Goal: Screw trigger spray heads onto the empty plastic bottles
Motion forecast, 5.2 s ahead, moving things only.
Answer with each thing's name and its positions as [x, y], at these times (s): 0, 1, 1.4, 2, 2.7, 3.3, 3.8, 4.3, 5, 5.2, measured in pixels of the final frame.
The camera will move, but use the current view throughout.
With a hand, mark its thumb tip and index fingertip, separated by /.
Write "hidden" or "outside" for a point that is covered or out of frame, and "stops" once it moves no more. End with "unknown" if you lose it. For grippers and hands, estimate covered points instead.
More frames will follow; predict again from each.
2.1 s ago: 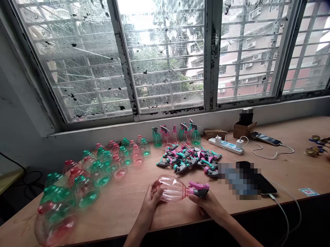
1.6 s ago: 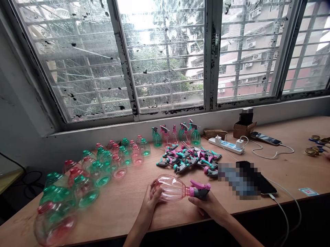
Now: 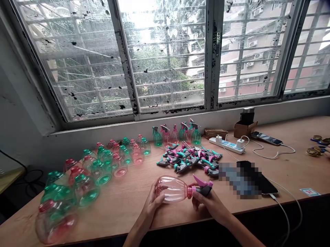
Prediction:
clear pink plastic bottle: [172, 189] [173, 193] [173, 193] [173, 193] [173, 193] [173, 194] stops
left hand: [162, 192]/[161, 177] [167, 197]/[162, 180] [167, 200]/[161, 178] [172, 206]/[159, 175] [170, 200]/[159, 177] [169, 202]/[160, 177] [168, 201]/[160, 176] [166, 199]/[161, 175] [163, 195]/[161, 176] [164, 196]/[160, 176]
right hand: [194, 191]/[188, 188] [191, 192]/[190, 186] [190, 194]/[191, 192] [190, 195]/[192, 198] [190, 194]/[193, 200] [190, 195]/[190, 194] [189, 197]/[189, 193] [189, 199]/[187, 192] [189, 196]/[186, 194] [189, 198]/[186, 192]

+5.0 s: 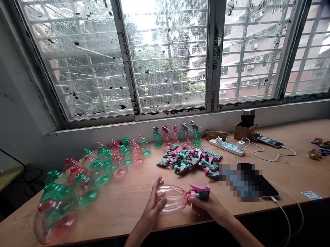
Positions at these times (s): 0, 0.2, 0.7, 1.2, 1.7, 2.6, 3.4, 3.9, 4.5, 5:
left hand: [163, 196]/[161, 177] [164, 197]/[160, 176] [165, 197]/[161, 178] [164, 197]/[161, 178] [163, 196]/[160, 178] [168, 203]/[161, 177] [170, 203]/[159, 176] [169, 197]/[166, 182] [171, 205]/[159, 176] [170, 204]/[161, 177]
right hand: [189, 197]/[186, 196] [189, 199]/[186, 193] [189, 198]/[186, 198] [188, 200]/[189, 200] [188, 202]/[186, 195] [190, 197]/[186, 194] [190, 196]/[191, 201] [189, 196]/[191, 197] [191, 195]/[192, 200] [190, 198]/[187, 190]

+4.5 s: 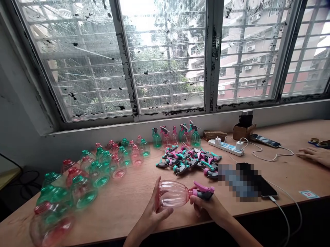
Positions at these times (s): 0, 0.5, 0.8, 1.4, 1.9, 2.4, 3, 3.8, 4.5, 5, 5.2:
right hand: [191, 196]/[192, 201] [190, 199]/[187, 191] [190, 196]/[189, 198] [190, 196]/[193, 205] [192, 194]/[192, 200] [191, 197]/[188, 191] [192, 195]/[189, 191] [192, 195]/[191, 191] [192, 196]/[189, 189] [192, 195]/[190, 192] [193, 194]/[190, 189]

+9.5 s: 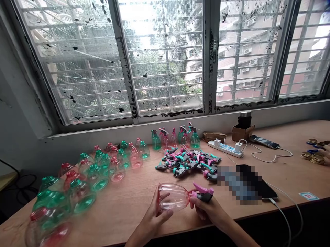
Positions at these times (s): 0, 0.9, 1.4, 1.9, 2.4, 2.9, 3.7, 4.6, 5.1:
right hand: [192, 197]/[189, 199] [192, 196]/[189, 193] [192, 196]/[189, 193] [192, 195]/[189, 192] [192, 196]/[190, 192] [192, 196]/[188, 194] [191, 197]/[188, 197] [192, 197]/[188, 192] [192, 198]/[188, 191]

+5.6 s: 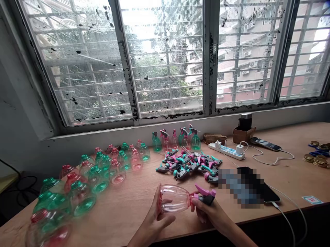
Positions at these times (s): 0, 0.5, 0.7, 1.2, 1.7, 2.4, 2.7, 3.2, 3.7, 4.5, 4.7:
left hand: [170, 213]/[159, 185] [172, 215]/[159, 184] [169, 214]/[160, 187] [172, 217]/[158, 185] [171, 214]/[157, 184] [171, 213]/[159, 185] [171, 214]/[166, 189] [169, 212]/[160, 186] [170, 213]/[163, 188] [171, 215]/[157, 185] [170, 216]/[158, 186]
right hand: [193, 199]/[190, 200] [193, 198]/[190, 197] [193, 199]/[190, 198] [193, 198]/[190, 198] [193, 199]/[190, 197] [193, 199]/[190, 198] [193, 199]/[190, 199] [192, 201]/[190, 205] [192, 200]/[189, 206] [192, 196]/[194, 215] [193, 194]/[194, 213]

